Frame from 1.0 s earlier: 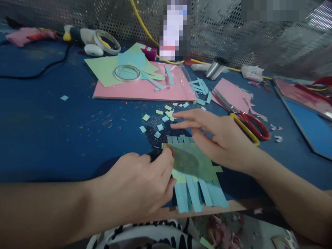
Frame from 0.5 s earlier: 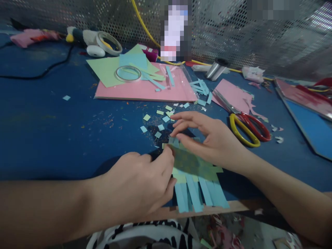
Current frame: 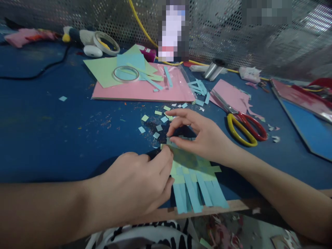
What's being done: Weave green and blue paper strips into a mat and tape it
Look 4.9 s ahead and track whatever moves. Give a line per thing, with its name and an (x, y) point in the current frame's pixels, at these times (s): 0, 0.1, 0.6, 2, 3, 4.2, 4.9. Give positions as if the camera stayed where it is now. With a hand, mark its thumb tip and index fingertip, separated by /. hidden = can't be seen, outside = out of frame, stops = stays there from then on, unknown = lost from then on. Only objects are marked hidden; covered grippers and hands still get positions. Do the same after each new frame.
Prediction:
right hand: (173, 138)/(164, 114) (173, 138)/(164, 114) (174, 137)/(162, 124) (186, 134)/(165, 120) (181, 142)/(165, 118) (182, 141)/(163, 124) (200, 133)/(190, 134)

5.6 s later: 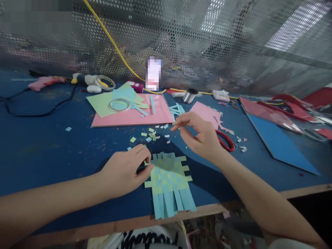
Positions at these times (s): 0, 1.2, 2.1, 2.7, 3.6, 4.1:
woven green and blue paper mat: (169, 181) (156, 160) (119, 119) (124, 126) stops
small green and blue paper scraps: (151, 136) (151, 136) (155, 132) (175, 126) (181, 126) (179, 126)
left hand: (148, 162)/(147, 165) (151, 152)/(146, 133) (114, 118)/(106, 107) (119, 123)/(111, 112) (119, 125)/(109, 115) (119, 124)/(110, 115)
right hand: (182, 129)/(175, 127) (176, 134)/(170, 139) (135, 171)/(130, 146) (154, 156)/(159, 134) (150, 143)/(151, 146) (149, 143)/(150, 146)

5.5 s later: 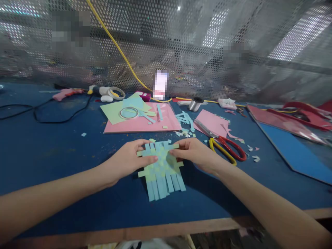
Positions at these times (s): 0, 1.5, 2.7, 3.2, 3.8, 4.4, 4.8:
woven green and blue paper mat: (161, 167) (161, 178) (158, 180) stops
left hand: (158, 160)/(153, 144) (162, 159)/(160, 143) (160, 158)/(162, 145) (155, 160)/(161, 144) (151, 161)/(154, 161) (150, 161)/(154, 161) (150, 159)/(154, 154)
right hand: (167, 152)/(171, 156) (166, 160)/(165, 158) (164, 157)/(160, 152) (165, 156)/(162, 157) (162, 159)/(160, 159) (163, 158)/(161, 161) (166, 161)/(164, 167)

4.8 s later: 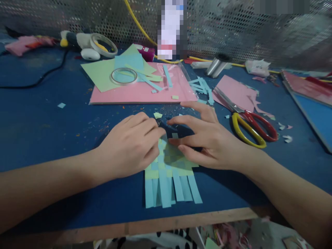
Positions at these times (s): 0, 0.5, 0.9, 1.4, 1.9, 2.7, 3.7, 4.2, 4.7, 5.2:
left hand: (157, 140)/(162, 134) (159, 140)/(160, 133) (158, 140)/(164, 129) (152, 141)/(163, 122) (150, 137)/(160, 124) (150, 138)/(159, 125) (151, 137)/(159, 121) (157, 138)/(161, 120) (156, 138)/(160, 121) (137, 99)/(144, 89)
right hand: (179, 144)/(175, 150) (180, 136)/(175, 148) (176, 138)/(177, 145) (164, 138)/(159, 138) (162, 137)/(159, 141) (173, 138)/(161, 143) (171, 139)/(164, 146) (186, 129)/(172, 142) (183, 134)/(170, 141) (183, 128)/(169, 138)

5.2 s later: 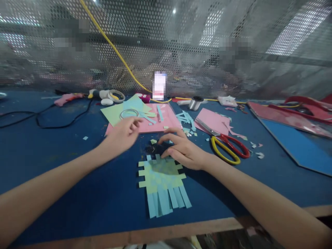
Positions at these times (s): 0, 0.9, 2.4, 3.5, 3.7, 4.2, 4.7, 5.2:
thin roll of tape: (130, 115) (141, 136) (151, 137) (132, 124) stops
small piece of tape: hidden hidden hidden (157, 141) (165, 153) (163, 156) stops
left hand: (138, 131)/(143, 123) (154, 145)/(151, 148) (149, 146)/(149, 156) (159, 185)/(160, 180) stops
right hand: (169, 150)/(162, 158) (158, 143)/(148, 139) (159, 151)/(157, 154) (162, 152)/(160, 144) (166, 150)/(168, 153) (164, 152)/(167, 157) stops

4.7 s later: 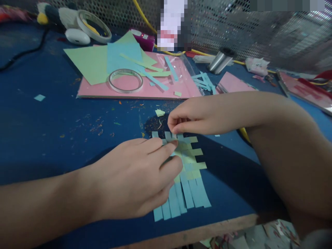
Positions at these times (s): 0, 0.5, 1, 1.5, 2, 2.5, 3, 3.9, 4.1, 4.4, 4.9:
left hand: (172, 178)/(173, 168) (170, 179)/(172, 168) (170, 178)/(170, 171) (172, 178)/(168, 174) (171, 177)/(167, 174) (171, 178)/(168, 173) (170, 178)/(167, 174) (169, 179)/(172, 169) (169, 178)/(171, 169) (171, 177)/(169, 172) (169, 181)/(170, 167)
right hand: (176, 130)/(178, 138) (176, 133)/(178, 139) (180, 129)/(179, 135) (176, 135)/(176, 141) (176, 134)/(176, 140) (180, 137)/(180, 143) unknown

